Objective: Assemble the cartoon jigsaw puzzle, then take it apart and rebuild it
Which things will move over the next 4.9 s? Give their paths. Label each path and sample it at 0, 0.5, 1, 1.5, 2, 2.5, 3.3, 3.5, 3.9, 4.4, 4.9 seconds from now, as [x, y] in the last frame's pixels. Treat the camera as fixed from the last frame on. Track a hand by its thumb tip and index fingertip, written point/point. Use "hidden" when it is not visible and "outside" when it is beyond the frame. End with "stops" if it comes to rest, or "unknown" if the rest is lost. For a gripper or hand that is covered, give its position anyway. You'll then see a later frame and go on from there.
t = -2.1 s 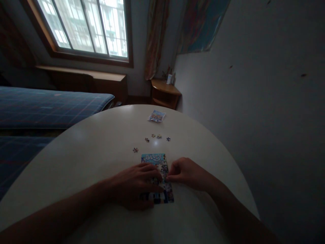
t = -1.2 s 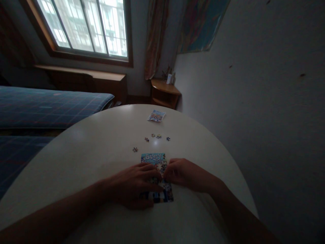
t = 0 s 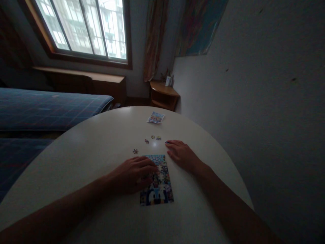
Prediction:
dark blue puzzle piece: [167, 142] [166, 155] [157, 162] [155, 164] [155, 163] [154, 162] [153, 163] [153, 162] [154, 162] [154, 162] [154, 167]
left hand: [151, 180]/[160, 174] [146, 162]/[151, 157] [153, 166]/[156, 163] [152, 169]/[153, 166] [152, 167]/[151, 168] [152, 165]/[150, 166] [153, 167]/[150, 167] [153, 167]/[150, 167] [152, 166]/[154, 166] [151, 165]/[152, 168] [148, 171]/[151, 173]
right hand: [168, 152]/[165, 145] [168, 159]/[166, 155] [157, 167]/[161, 159] [157, 166]/[160, 151] [158, 160]/[157, 153] [155, 162]/[154, 159] [156, 162]/[153, 160] [156, 163]/[152, 161] [156, 162]/[156, 160] [155, 163]/[155, 162] [155, 169]/[155, 167]

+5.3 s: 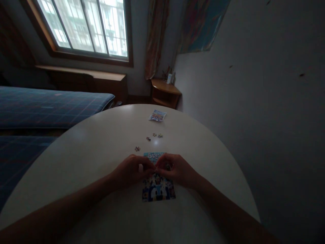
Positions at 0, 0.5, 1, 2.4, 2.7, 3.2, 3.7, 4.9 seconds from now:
dark blue puzzle piece: [155, 167] [154, 167] [156, 166] [162, 172] [163, 175] [164, 177] stops
left hand: [152, 170]/[154, 171] [153, 169]/[154, 171] [152, 169]/[155, 170] [153, 183]/[162, 173] [154, 191]/[163, 171] stops
right hand: [155, 172]/[155, 168] [156, 171]/[155, 167] [157, 168]/[157, 165] [167, 176]/[161, 177] [167, 181]/[164, 181] [167, 181]/[170, 183] [167, 181]/[171, 186] [167, 182]/[167, 182]

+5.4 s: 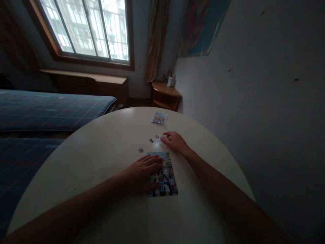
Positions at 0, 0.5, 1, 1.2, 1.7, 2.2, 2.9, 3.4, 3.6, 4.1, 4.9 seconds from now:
cartoon jigsaw puzzle: [161, 173] [160, 163] stops
pale multicolored puzzle piece: [162, 138] [170, 142] stops
light yellowish puzzle piece: [157, 136] [157, 136] [157, 136] [157, 136] [157, 136] [157, 136] [157, 136] [158, 137] [158, 138] [169, 145] [170, 145]
left hand: [159, 187]/[165, 169] [156, 168]/[162, 158] [155, 157]/[158, 154] [156, 158]/[155, 157] [154, 154]/[154, 158] [151, 162]/[152, 153] [151, 163]/[154, 156] [144, 158]/[150, 153] [142, 156]/[147, 151] [141, 150]/[143, 149] [141, 149]/[143, 147]
right hand: [162, 139]/[163, 135] [170, 143]/[169, 139] [162, 158]/[160, 148] [160, 159]/[157, 151] [158, 157]/[153, 151] [157, 156]/[154, 153] [155, 162]/[152, 160] [157, 140]/[156, 137] [159, 139]/[158, 139] [171, 146]/[168, 146] [171, 145]/[170, 146]

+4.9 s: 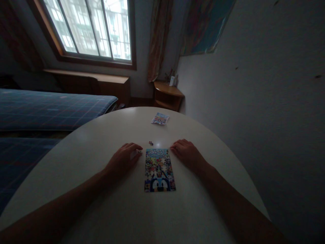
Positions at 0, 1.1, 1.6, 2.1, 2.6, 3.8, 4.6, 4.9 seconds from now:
light yellowish puzzle piece: [171, 148] [162, 156] [156, 161] [153, 159] [153, 160] [156, 160] [163, 161] [162, 161]
left hand: [140, 152]/[142, 150] [151, 165]/[156, 159] [154, 168]/[157, 159] [155, 163]/[153, 159] [152, 160]/[151, 157] [153, 160]/[151, 160] [156, 182]/[163, 171] [156, 181]/[163, 171]
right hand: [172, 148]/[171, 149] [164, 158]/[161, 157] [157, 163]/[156, 157] [155, 163]/[154, 157] [155, 164]/[156, 160] [157, 164]/[155, 158] [165, 162]/[162, 156] [167, 163]/[161, 159]

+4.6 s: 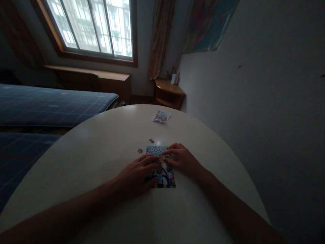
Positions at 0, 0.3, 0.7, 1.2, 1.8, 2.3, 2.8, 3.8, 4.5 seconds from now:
pale multicolored puzzle piece: hidden hidden hidden hidden [176, 148] [175, 157] [167, 167] [154, 163] [148, 171]
left hand: [155, 179]/[163, 168] [156, 178]/[163, 168] [155, 178]/[163, 168] [155, 178]/[163, 168] [154, 173]/[162, 166] [149, 160]/[152, 156] [143, 158]/[150, 156] [153, 164]/[154, 163] [143, 173]/[146, 175]
right hand: [165, 160]/[162, 154] [167, 161]/[161, 157] [166, 159]/[159, 157] [171, 161]/[165, 157] [177, 151]/[175, 148] [178, 160]/[175, 159] [167, 170]/[167, 171] [155, 165]/[154, 160] [152, 176]/[150, 173]

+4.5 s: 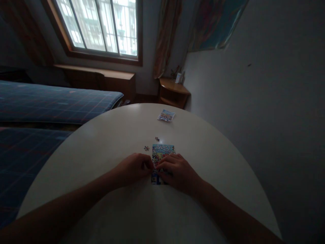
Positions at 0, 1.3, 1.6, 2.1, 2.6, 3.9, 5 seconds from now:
multicolored puzzle piece: [146, 148] [144, 149] [145, 149] [148, 152] [160, 160] [166, 157] [167, 161]
left hand: [149, 170]/[152, 172] [143, 150]/[145, 150] [145, 150]/[145, 149] [146, 152]/[147, 152] [161, 164]/[158, 161] [160, 181]/[170, 171] [160, 184]/[171, 171]
right hand: [158, 173]/[156, 170] [162, 169]/[159, 164] [165, 167]/[162, 163] [175, 152]/[173, 150] [162, 165]/[159, 160] [170, 155]/[168, 154] [170, 163]/[169, 163]

